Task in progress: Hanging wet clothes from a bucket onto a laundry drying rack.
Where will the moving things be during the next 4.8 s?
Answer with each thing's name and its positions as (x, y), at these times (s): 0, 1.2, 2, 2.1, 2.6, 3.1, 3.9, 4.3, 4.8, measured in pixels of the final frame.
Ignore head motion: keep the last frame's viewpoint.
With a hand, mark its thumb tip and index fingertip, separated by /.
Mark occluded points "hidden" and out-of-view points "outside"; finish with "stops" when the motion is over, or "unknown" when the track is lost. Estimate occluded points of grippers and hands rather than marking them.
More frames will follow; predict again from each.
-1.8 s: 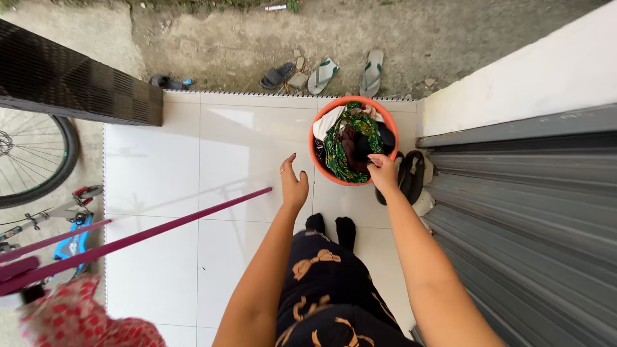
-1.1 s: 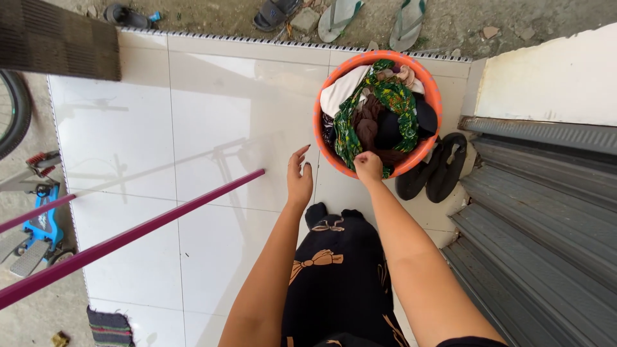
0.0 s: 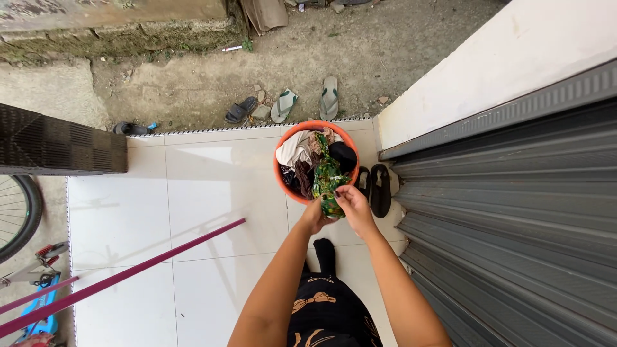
green floral patterned shirt: (329, 179) (337, 200) (265, 268) (236, 279) outside outside outside outside outside
left hand: (327, 194)/(334, 196) (258, 176)/(264, 185) (177, 256)/(164, 243) (87, 318)/(75, 308) outside outside outside outside outside
right hand: (337, 195)/(335, 192) (406, 164)/(397, 165) (205, 310)/(207, 277) (205, 290)/(215, 248) outside outside outside outside outside

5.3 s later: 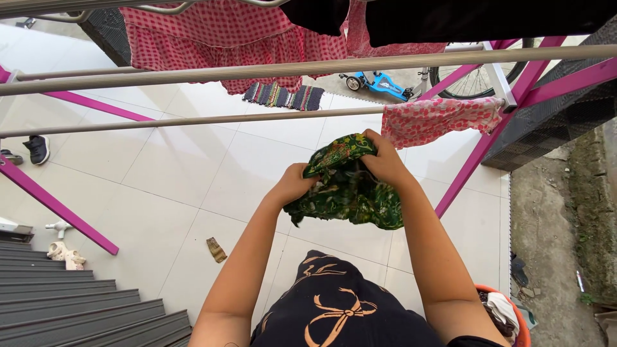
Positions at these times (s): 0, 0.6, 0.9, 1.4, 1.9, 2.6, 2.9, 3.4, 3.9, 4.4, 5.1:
green floral patterned shirt: (345, 188) (338, 198) (339, 201) (335, 187) (370, 154) (314, 203) (310, 198) (345, 180) (345, 172) (324, 170) (314, 190)
left hand: (320, 179)/(321, 174) (327, 186)/(327, 190) (321, 167)/(337, 166) (339, 169)/(334, 167) (310, 185)/(310, 176) (318, 143)/(322, 141) (329, 152)/(330, 151) (339, 176)/(334, 162) (323, 157)/(314, 140) (309, 143)/(323, 150) (324, 162)/(324, 158)
right hand: (363, 157)/(363, 145) (362, 166)/(356, 155) (347, 187)/(341, 160) (373, 150)/(371, 150) (479, 81)/(470, 95) (357, 156)/(355, 156) (332, 201)/(330, 187) (350, 135)/(351, 140) (365, 95)/(369, 94) (371, 106)/(375, 109) (301, 197)/(298, 188)

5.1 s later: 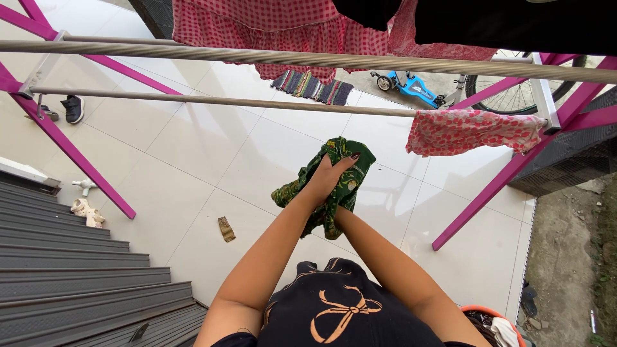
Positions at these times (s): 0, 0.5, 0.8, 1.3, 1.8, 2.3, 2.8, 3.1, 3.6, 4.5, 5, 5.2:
green floral patterned shirt: (335, 185) (325, 188) (316, 177) (250, 182) (169, 182) (128, 159) (100, 106) (92, 94) (39, 7) (73, 4) (108, 7) (112, 14)
left hand: (351, 157)/(352, 154) (269, 153)/(270, 169) (259, 159)/(260, 168) (190, 159)/(195, 165) (100, 173)/(99, 168) (62, 161)/(51, 160) (27, 105)/(15, 106) (19, 73)/(1, 71) outside outside (52, 9)/(45, 3) (56, 18)/(63, 8)
right hand: (321, 190)/(318, 180) (365, 171)/(358, 166) (413, 130)/(416, 123) (350, 141)/(349, 136) (261, 120)/(263, 116) (217, 96)/(211, 94) (162, 49)/(166, 44) (151, 33)/(142, 19) outside outside (43, 3)/outside outside

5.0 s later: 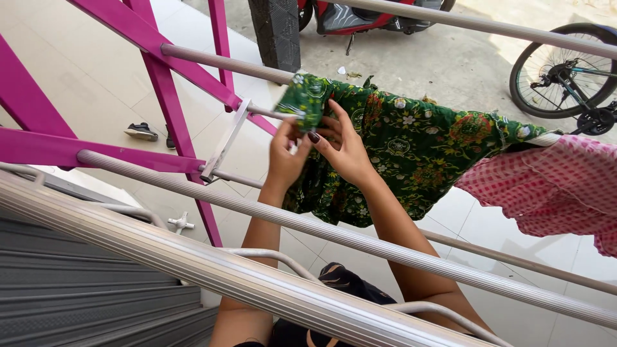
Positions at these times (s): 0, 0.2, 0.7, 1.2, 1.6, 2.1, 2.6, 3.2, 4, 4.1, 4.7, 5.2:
green floral patterned shirt: (390, 149) (389, 155) (363, 161) (344, 137) (320, 114) (337, 121) (341, 118) (345, 104) (357, 115) (356, 115) (357, 130) (346, 135)
left hand: (307, 132)/(300, 124) (308, 143)/(316, 131) (287, 153)/(291, 151) (237, 140)/(242, 136) (173, 45)/(197, 30) (244, 85)/(248, 86) (198, 27)/(206, 49) (204, 32)/(195, 35) (229, 50)/(232, 63) (235, 58)/(236, 71) (241, 121)/(242, 132) (233, 153)/(232, 158)
right hand: (317, 138)/(331, 102) (315, 128)/(328, 98) (351, 95)/(353, 81) (402, 42)/(395, 33) (396, 51)/(401, 35) (495, 144)/(502, 140) (540, 75)/(532, 84) (514, 94)/(546, 87) (536, 116)/(520, 132) (526, 117)/(513, 133) (470, 177)/(459, 184) (429, 196)/(429, 200)

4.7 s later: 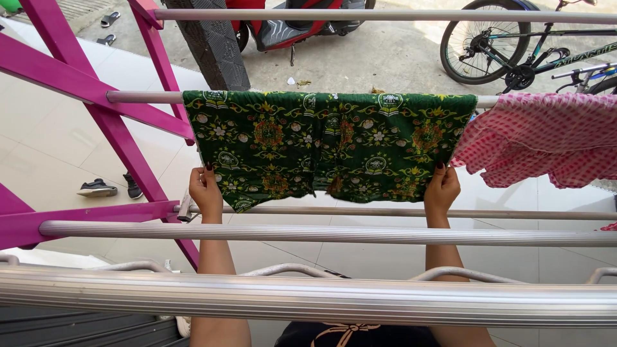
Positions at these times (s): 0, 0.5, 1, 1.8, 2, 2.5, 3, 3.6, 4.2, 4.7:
green floral patterned shirt: (326, 145) (316, 151) (315, 148) (309, 148) (313, 147) (327, 147) (330, 155) (332, 162) (339, 141) (341, 152)
left hand: (208, 164)/(211, 175) (206, 198)/(206, 203) (223, 218)/(218, 212) (199, 243)/(199, 235) (213, 252)/(216, 240) (233, 235)/(235, 228) (225, 218)/(231, 213) (210, 200)/(215, 210) (285, 190)/(290, 177) (350, 154)/(346, 133)
right hand: (440, 161)/(433, 170) (409, 188)/(409, 191) (412, 198)/(423, 195) (414, 219)/(416, 218) (411, 223)/(416, 218) (342, 210)/(345, 194) (327, 182)/(329, 187) (333, 197)/(332, 204) (427, 189)/(435, 182) (484, 160)/(486, 145)

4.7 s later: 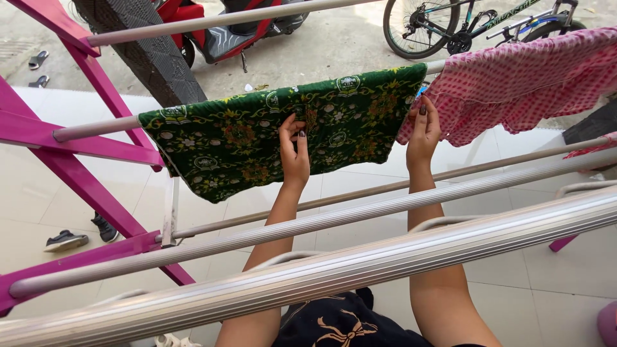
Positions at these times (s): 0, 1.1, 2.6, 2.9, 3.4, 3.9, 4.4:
green floral patterned shirt: (294, 133) (275, 132) (252, 153) (252, 153) (252, 153) hidden hidden
left hand: (302, 133)/(294, 115) (293, 157)/(294, 164) (340, 202)/(344, 208) (410, 229)/(419, 234) (585, 299)/(600, 306) outside outside
right hand: (423, 112)/(423, 98) (382, 141)/(377, 148) (424, 220)/(431, 210) (515, 305)/(512, 297) outside outside outside

